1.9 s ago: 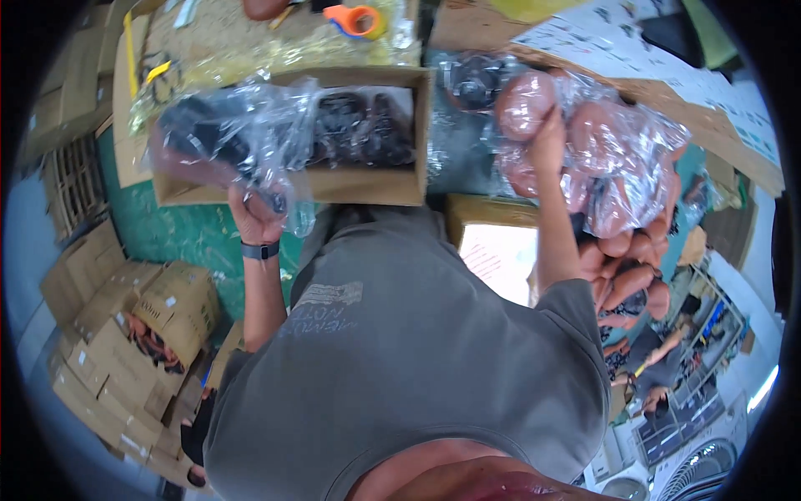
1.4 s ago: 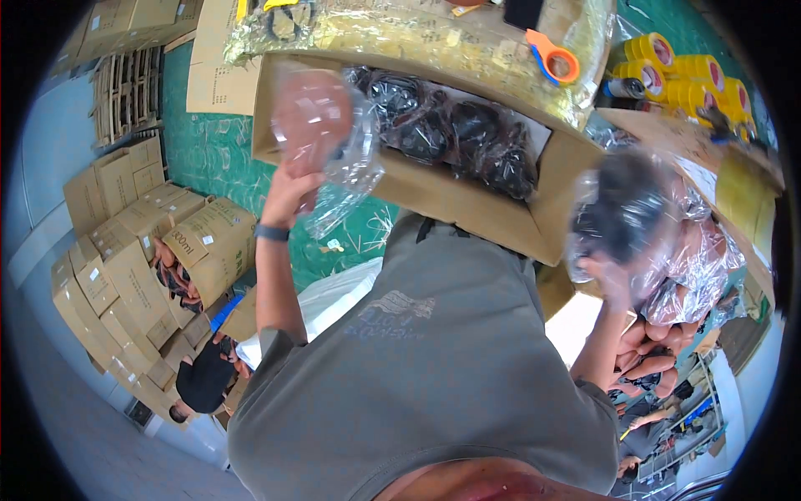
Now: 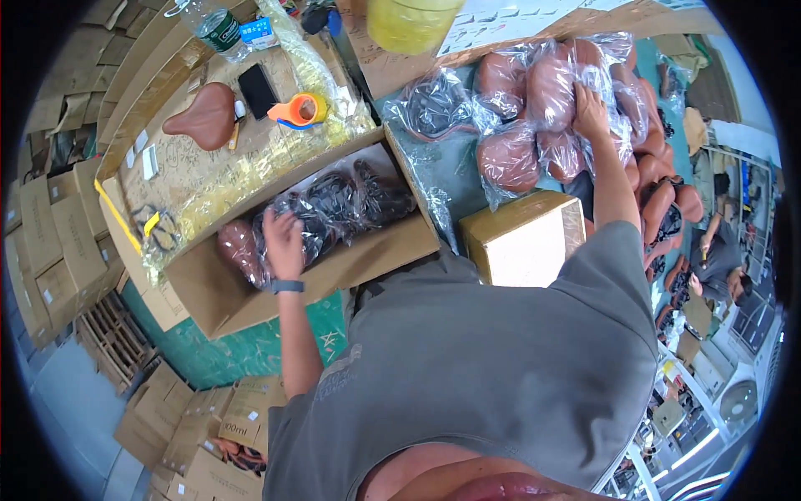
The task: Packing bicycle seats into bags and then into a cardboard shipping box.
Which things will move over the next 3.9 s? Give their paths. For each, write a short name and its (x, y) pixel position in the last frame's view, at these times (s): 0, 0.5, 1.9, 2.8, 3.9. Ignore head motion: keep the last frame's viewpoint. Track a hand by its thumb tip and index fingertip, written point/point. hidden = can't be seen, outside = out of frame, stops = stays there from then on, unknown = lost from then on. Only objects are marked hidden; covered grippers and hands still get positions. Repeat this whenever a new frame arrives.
bagged brown bicycle seat: (552, 88) (542, 83) (300, 212) (287, 211) (281, 210)
bagged brown bicycle seat: (437, 106) (437, 106) (338, 224) (342, 209) (342, 209)
bagged brown bicycle seat: (507, 159) (507, 159) (507, 159) (507, 159) (389, 166)
left hand: (298, 223)/(272, 208) (508, 191)/(492, 156) (329, 226)/(308, 230) (322, 242)/(301, 225) (299, 293)/(288, 272)
right hand: (579, 112)/(578, 80) (527, 123)/(558, 103) (370, 232)/(374, 201) (481, 113)/(457, 97) (392, 197)/(406, 189)

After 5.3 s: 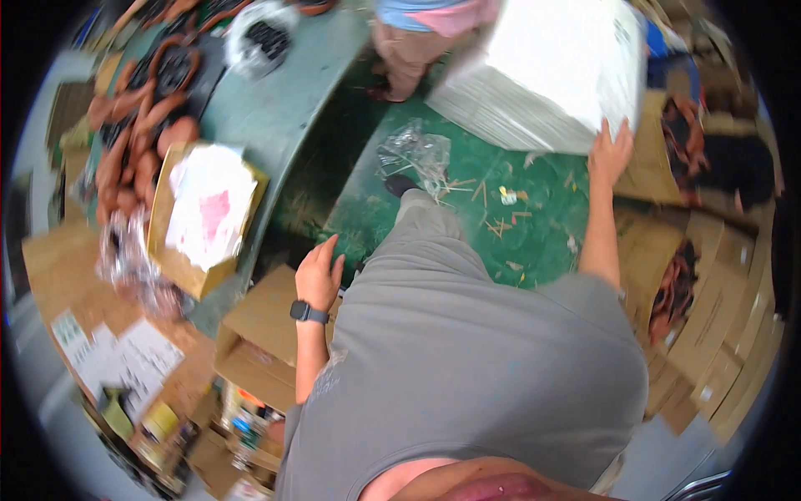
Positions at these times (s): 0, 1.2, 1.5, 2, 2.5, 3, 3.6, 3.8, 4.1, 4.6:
white foam sheet: (557, 63) (338, 329) (304, 336) stops
bagged brown bicycle seat: hidden (161, 311) (170, 295) (188, 331) (217, 388) (367, 412) (392, 385) (372, 401) (362, 410) (362, 410)
bagged brown bicycle seat: hidden (132, 272) (132, 272) (132, 272) (160, 269) (224, 327) (355, 388) (349, 385) stops
bagged brown bicycle seat: hidden (155, 233) (155, 233) (155, 233) (155, 233) (155, 233) (155, 233) (155, 233) (169, 227) (174, 316)
left hand: (342, 257)/(335, 237) (374, 412)/(379, 429) (241, 375)/(235, 384) (192, 315)/(193, 304) (231, 366)/(235, 365) (379, 412)/(374, 413) (395, 375)/(395, 375) (384, 392)/(382, 396) (253, 377)/(248, 386) (181, 311)/(185, 298)
right hand: (603, 133)/(605, 118) (185, 309)/(178, 303) (168, 273)/(161, 279) (169, 307)/(171, 305) (171, 292)/(167, 295) (217, 325)/(227, 331) (333, 371)/(332, 372) (194, 326)/(189, 335) (168, 241)/(167, 257) (174, 304)/(173, 299)

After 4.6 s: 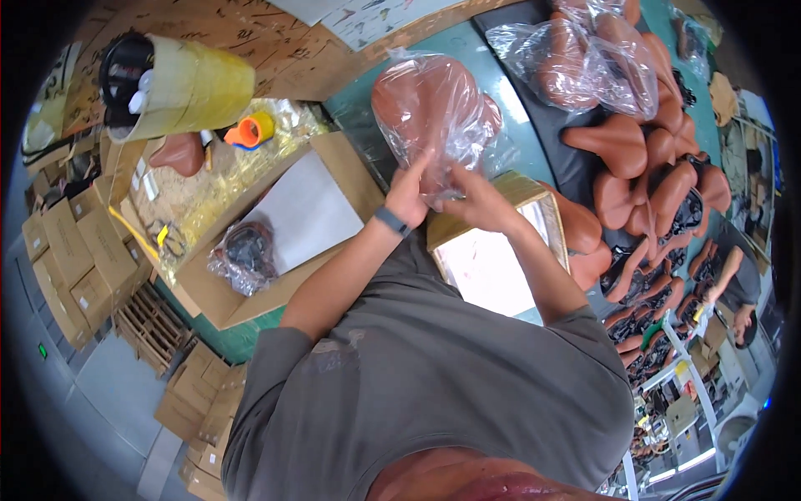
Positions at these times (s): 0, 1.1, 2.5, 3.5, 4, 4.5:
bagged brown bicycle seat: (425, 115) (282, 259) (277, 252) stops
bagged brown bicycle seat: (482, 123) (308, 209) (279, 218) stops
bagged brown bicycle seat: (563, 65) (563, 65) (299, 246) (262, 262) (262, 262) hidden
long cardboard shipping box: (282, 229) (282, 229) (282, 229) (288, 246) (281, 245) (268, 242)
left hand: (424, 154)/(437, 154) (274, 239)/(278, 234) (248, 291)/(229, 285) (230, 266)/(214, 271) (239, 288)/(230, 277) (252, 265)/(242, 253)
right hand: (443, 186)/(452, 149) (328, 231)/(331, 233) (347, 210)/(324, 180) (341, 164)/(362, 146) (329, 204)/(343, 172) (310, 209)/(300, 174)

